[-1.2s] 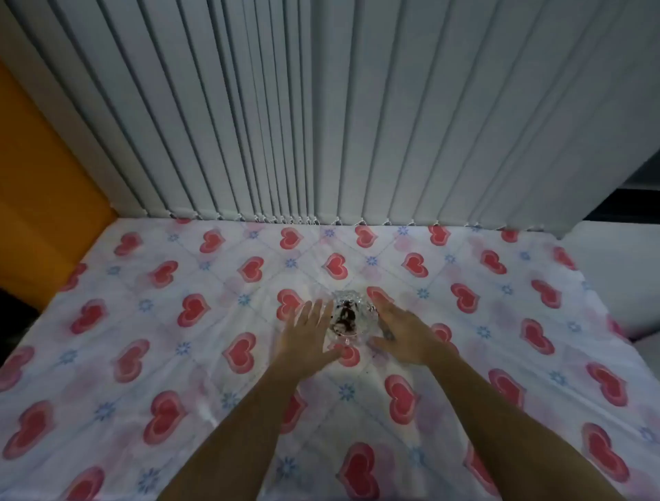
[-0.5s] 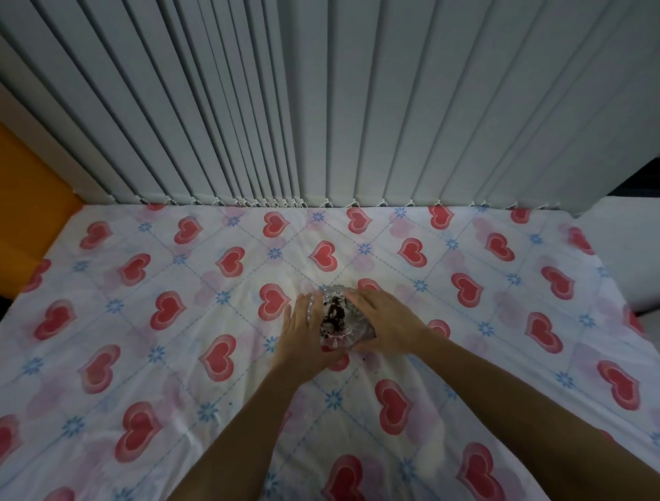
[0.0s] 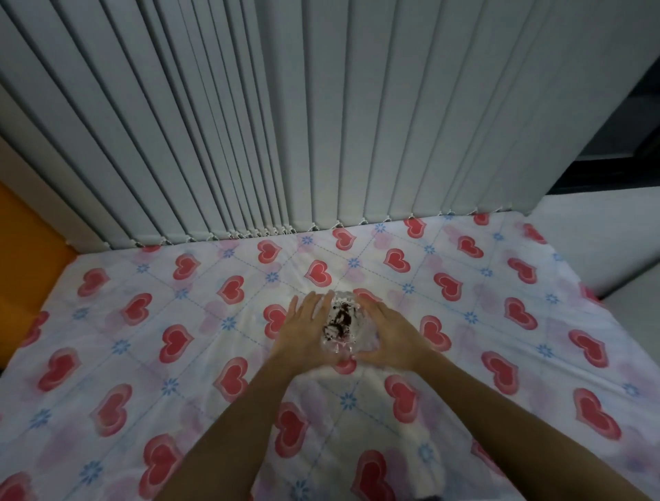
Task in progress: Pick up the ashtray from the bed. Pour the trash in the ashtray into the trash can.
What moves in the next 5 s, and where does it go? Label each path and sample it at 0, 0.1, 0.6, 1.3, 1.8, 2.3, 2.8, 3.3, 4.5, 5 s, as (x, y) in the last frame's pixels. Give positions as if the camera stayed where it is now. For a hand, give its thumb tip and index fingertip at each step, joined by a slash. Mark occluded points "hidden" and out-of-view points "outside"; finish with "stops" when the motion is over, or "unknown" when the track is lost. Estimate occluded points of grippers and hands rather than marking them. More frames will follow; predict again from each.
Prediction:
clear glass ashtray: (345, 322) (343, 322) (362, 392) outside outside outside outside outside outside outside
left hand: (352, 356)/(327, 290) (348, 358)/(329, 287) (358, 445)/(343, 355) outside outside outside outside outside outside outside
right hand: (348, 357)/(356, 293) (344, 358)/(359, 293) (366, 437)/(385, 356) outside outside outside outside outside outside outside

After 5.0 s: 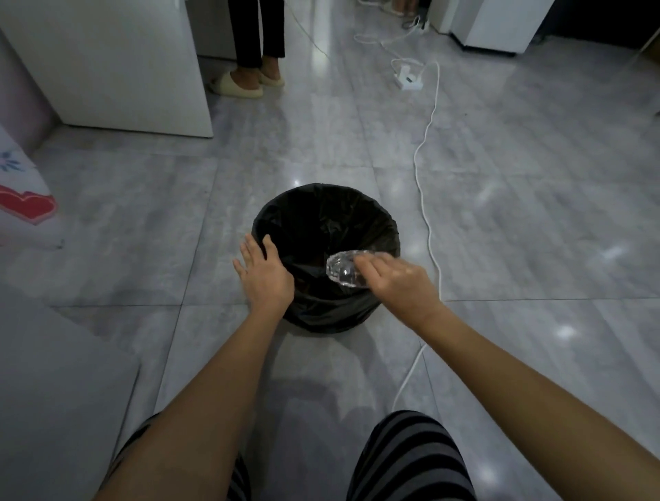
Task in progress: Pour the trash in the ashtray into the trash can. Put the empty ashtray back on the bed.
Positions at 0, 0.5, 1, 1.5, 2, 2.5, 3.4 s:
clear glass ashtray: (352, 269) (373, 249) (371, 258) (327, 159) hidden hidden hidden
left hand: (275, 270)/(261, 233) (332, 263)/(315, 223) (377, 296)/(346, 230) (357, 216)/(286, 122) unknown
right hand: (369, 265)/(363, 267) (391, 255)/(388, 242) (372, 259)/(395, 221) (340, 232)/(368, 109) unknown

